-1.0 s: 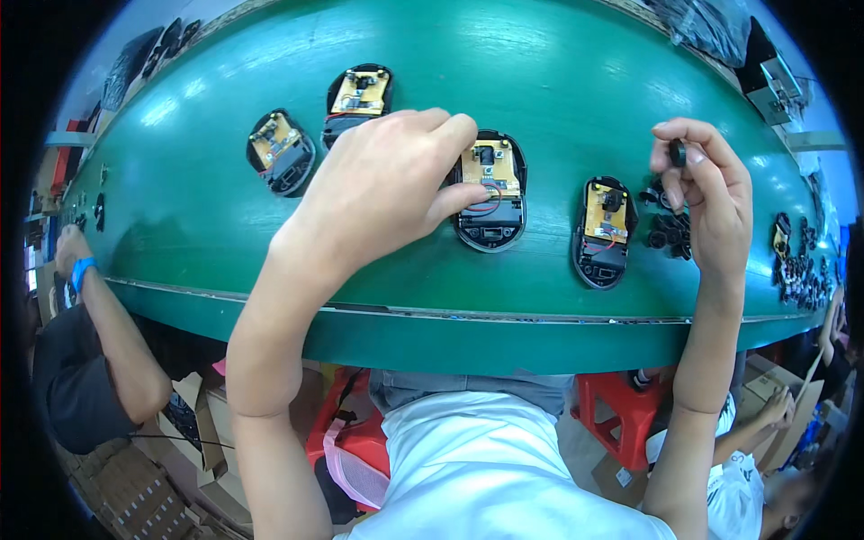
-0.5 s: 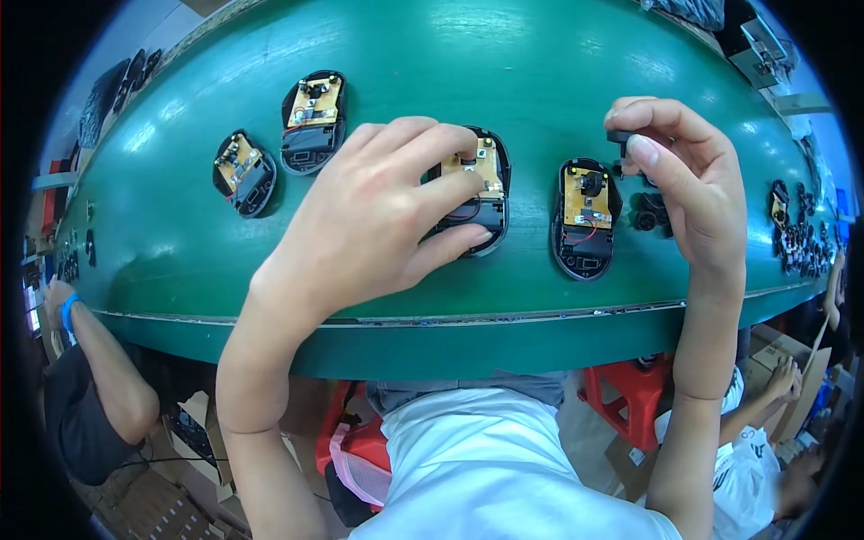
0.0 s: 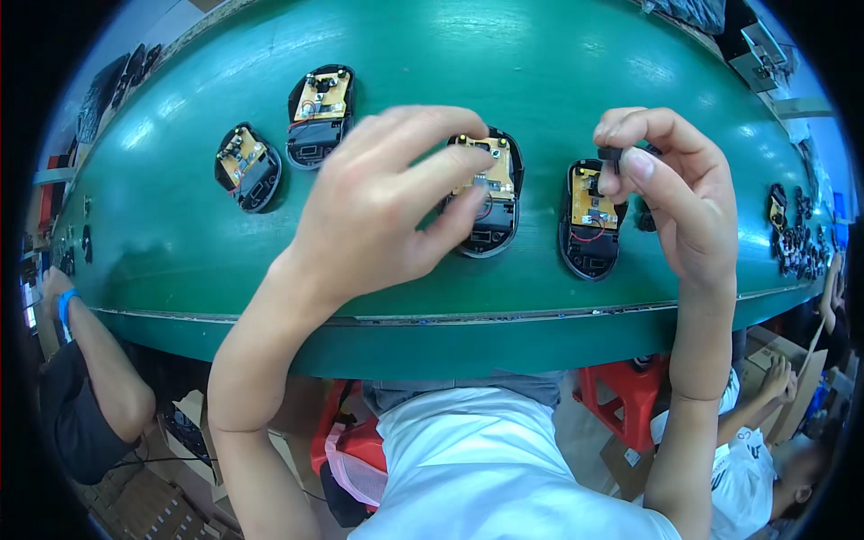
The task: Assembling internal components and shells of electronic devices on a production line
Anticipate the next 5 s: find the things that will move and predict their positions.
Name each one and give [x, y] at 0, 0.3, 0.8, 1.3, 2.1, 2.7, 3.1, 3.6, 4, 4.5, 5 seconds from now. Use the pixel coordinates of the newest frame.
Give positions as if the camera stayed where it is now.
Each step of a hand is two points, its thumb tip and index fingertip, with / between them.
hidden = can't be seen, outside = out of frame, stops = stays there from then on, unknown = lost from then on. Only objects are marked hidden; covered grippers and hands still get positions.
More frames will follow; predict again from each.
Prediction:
open black mouse base with circuit board: [486, 192] [490, 190] [490, 192] [499, 197] [514, 198] [527, 203] [545, 199] stops
open black mouse base with circuit board: [320, 116] [320, 116] [320, 116] [320, 116] [320, 116] [320, 116] [320, 116] [372, 119] [467, 179] [477, 182] [484, 181]
black scroll wheel: [612, 155] [594, 149] [524, 162] [510, 150] [507, 149] [516, 145] [519, 155] [519, 155] [519, 155] hidden hidden
black scroll wheel: hidden hidden hidden hidden hidden hidden hidden [632, 149] [556, 143] [535, 132] [494, 135]
left hand: [459, 191]/[480, 165] [468, 203]/[473, 179] [459, 171]/[476, 150] [491, 158]/[504, 112] [492, 158]/[496, 127] [507, 155]/[503, 129] [494, 156]/[502, 125] [369, 96]/[356, 78] [444, 151]/[450, 124] [458, 161]/[477, 126] [468, 157]/[478, 112]
right hand: [636, 161]/[611, 136] [600, 172]/[588, 138] [526, 174]/[524, 139] [516, 165]/[520, 143] [517, 163]/[526, 144] [527, 150]/[540, 138] [576, 128]/[571, 102] [636, 162]/[635, 139] [577, 155]/[544, 129] [534, 147]/[525, 112] [489, 149]/[504, 120]

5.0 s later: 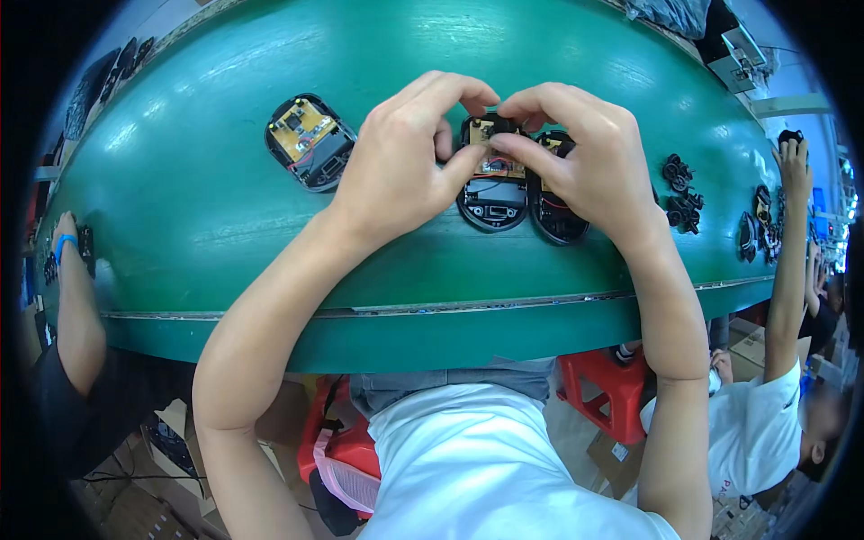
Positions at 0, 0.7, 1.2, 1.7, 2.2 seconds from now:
open black mouse base with circuit board: [493, 173] [503, 173] [509, 174] [512, 176] [518, 179]
black scroll wheel: [504, 128] [513, 127] [516, 135] [519, 134] [526, 137]
left hand: [476, 150]/[488, 106] [488, 143]/[508, 95] [495, 142]/[507, 99] [501, 145]/[510, 107] [508, 144]/[515, 114]
right hand: [498, 142]/[514, 114] [516, 145]/[519, 112] [523, 145]/[522, 122] [526, 141]/[531, 123] [538, 145]/[541, 128]

